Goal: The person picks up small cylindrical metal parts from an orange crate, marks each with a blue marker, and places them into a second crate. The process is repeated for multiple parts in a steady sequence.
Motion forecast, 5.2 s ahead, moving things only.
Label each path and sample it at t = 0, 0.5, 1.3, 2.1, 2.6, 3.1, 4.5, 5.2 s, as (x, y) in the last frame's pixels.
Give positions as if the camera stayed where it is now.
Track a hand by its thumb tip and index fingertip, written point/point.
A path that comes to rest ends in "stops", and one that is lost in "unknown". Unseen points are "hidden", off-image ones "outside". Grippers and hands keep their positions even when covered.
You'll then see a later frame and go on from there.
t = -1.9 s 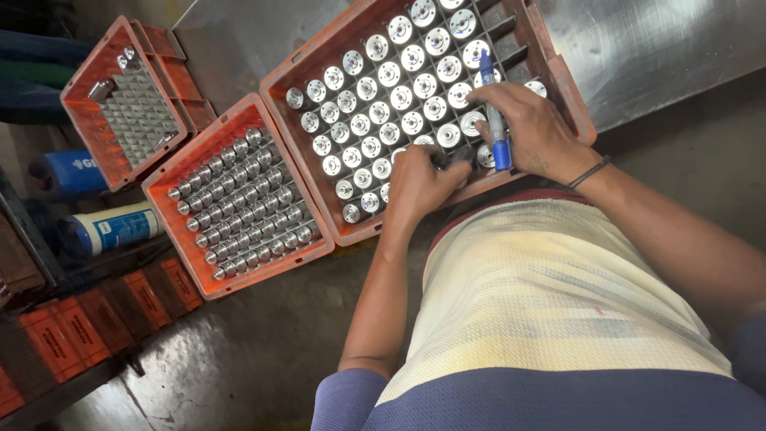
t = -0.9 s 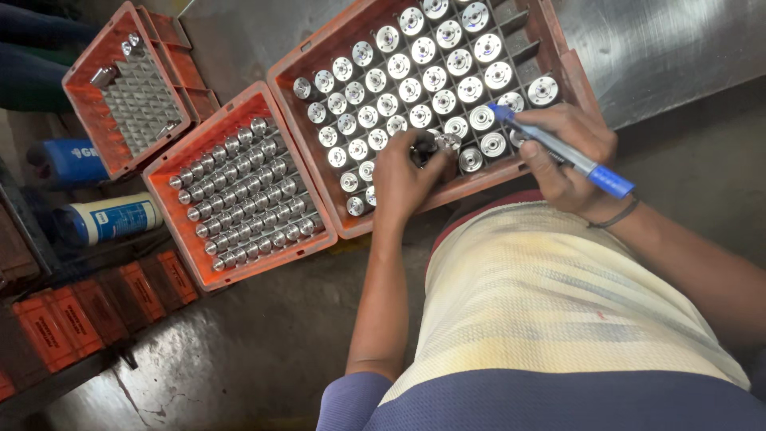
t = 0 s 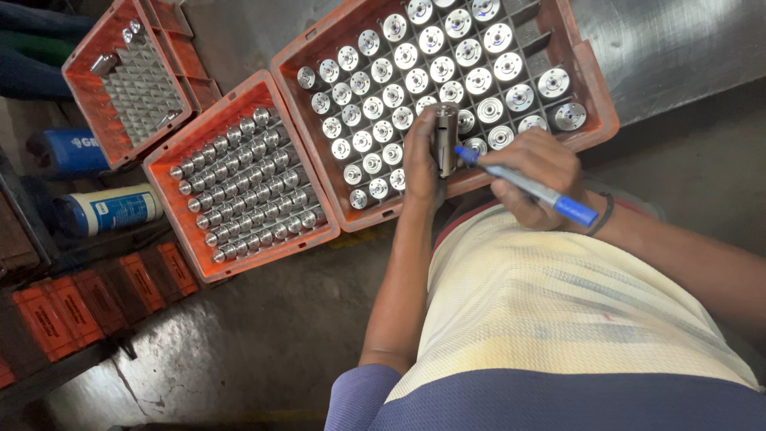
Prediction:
blue marker: (527, 186) (542, 176) (501, 178) (514, 179) (513, 169) (511, 167) (484, 183) (457, 221)
cylindrical metal part: (446, 139) (439, 162) hidden (422, 169) stops
cylindrical metal part: (399, 180) (412, 164) (430, 142) (398, 178) stops
cylindrical metal part: (378, 188) (378, 188) (378, 188) (378, 188) (378, 188) (377, 177) (387, 183) (401, 163)
left hand: (432, 116)/(446, 118) (431, 155)/(431, 146) (408, 120)/(427, 114) (393, 164)/(394, 152) (350, 154)/(344, 156) (397, 184)/(376, 162) (403, 189)/(382, 176) (380, 150)/(401, 139)
right hand: (492, 181)/(484, 162) (510, 169)/(502, 150) (472, 176)/(465, 157) (482, 174)/(476, 157) (481, 165)/(475, 147) (483, 165)/(477, 147) (458, 182)/(449, 167) (434, 221)/(423, 209)

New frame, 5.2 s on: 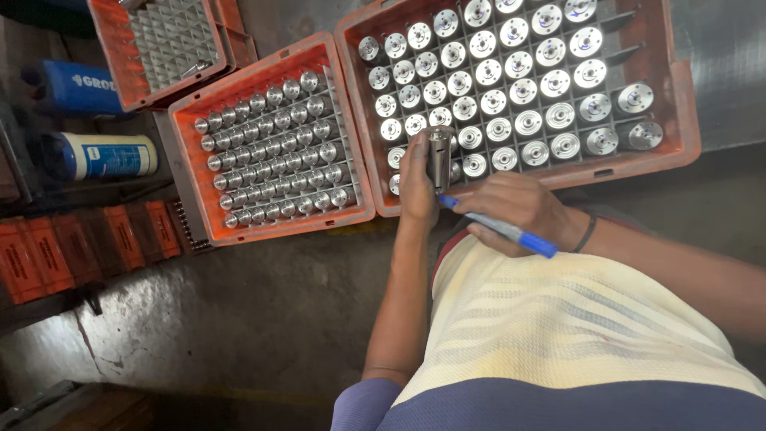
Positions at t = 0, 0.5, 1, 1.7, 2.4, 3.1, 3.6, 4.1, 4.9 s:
blue marker: (498, 225) (504, 212) (517, 196) (491, 228) (515, 199) (497, 212) (493, 213) (511, 187) (500, 207)
cylindrical metal part: (439, 157) (416, 154) (425, 178) stops
cylindrical metal part: (396, 184) (400, 182) (402, 181) (428, 163) (403, 184) stops
cylindrical metal part: (396, 157) (396, 157) (396, 157) (396, 157) (396, 157) (374, 134) (431, 156) (387, 135) (396, 158)
cylindrical metal part: hidden hidden (420, 150) (420, 150) (420, 150) (420, 150) (420, 150) (420, 150) (444, 140)
left hand: (419, 140)/(442, 133) (418, 152)/(418, 147) (405, 187)/(393, 179) (403, 148)/(423, 143) (397, 190)/(388, 180) (360, 125)/(371, 109) (427, 138)/(427, 128) (400, 143)/(377, 125) (423, 115)/(447, 108)
right hand: (473, 221)/(464, 207) (475, 209)/(469, 194) (488, 192)/(481, 175) (467, 218)/(458, 202) (484, 193)/(476, 176) (474, 207)/(465, 190) (470, 212)/(461, 195) (484, 182)/(476, 164) (478, 205)/(470, 188)

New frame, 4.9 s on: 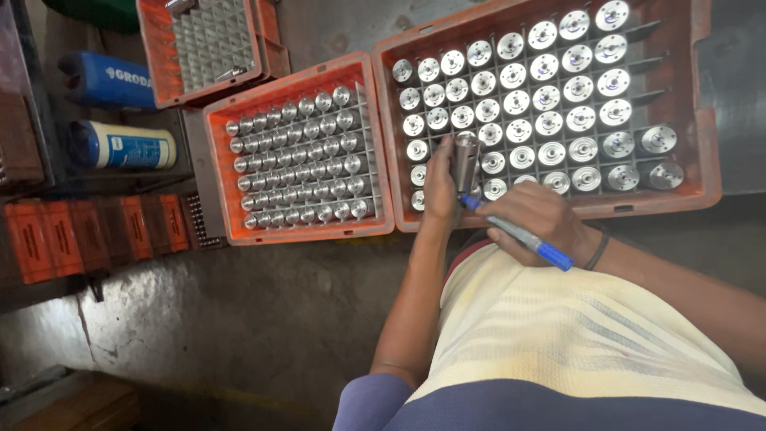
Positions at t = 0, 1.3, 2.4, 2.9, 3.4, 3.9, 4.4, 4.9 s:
blue marker: (516, 232) (528, 211) (564, 203) (540, 228) (545, 227) (586, 207) (551, 227) (583, 209)
cylindrical metal part: (464, 162) hidden hidden (441, 171) stops
cylindrical metal part: hidden hidden (466, 136) (491, 154) (483, 155) hidden hidden hidden
cylindrical metal part: hidden hidden hidden hidden hidden (482, 127) (504, 151) (490, 133)
left hand: (446, 136)/(470, 131) (463, 119)/(482, 124) (487, 153)/(459, 132) (480, 124)/(502, 131) (476, 131)/(487, 129) (506, 139)/(482, 118) (493, 117)/(518, 128) (505, 132)/(490, 128)
right hand: (494, 228)/(488, 211) (505, 205)/(499, 185) (541, 192)/(536, 174) (516, 216)/(515, 197) (521, 218)/(519, 202) (558, 195)/(558, 174) (530, 218)/(527, 202) (555, 195)/(553, 180)

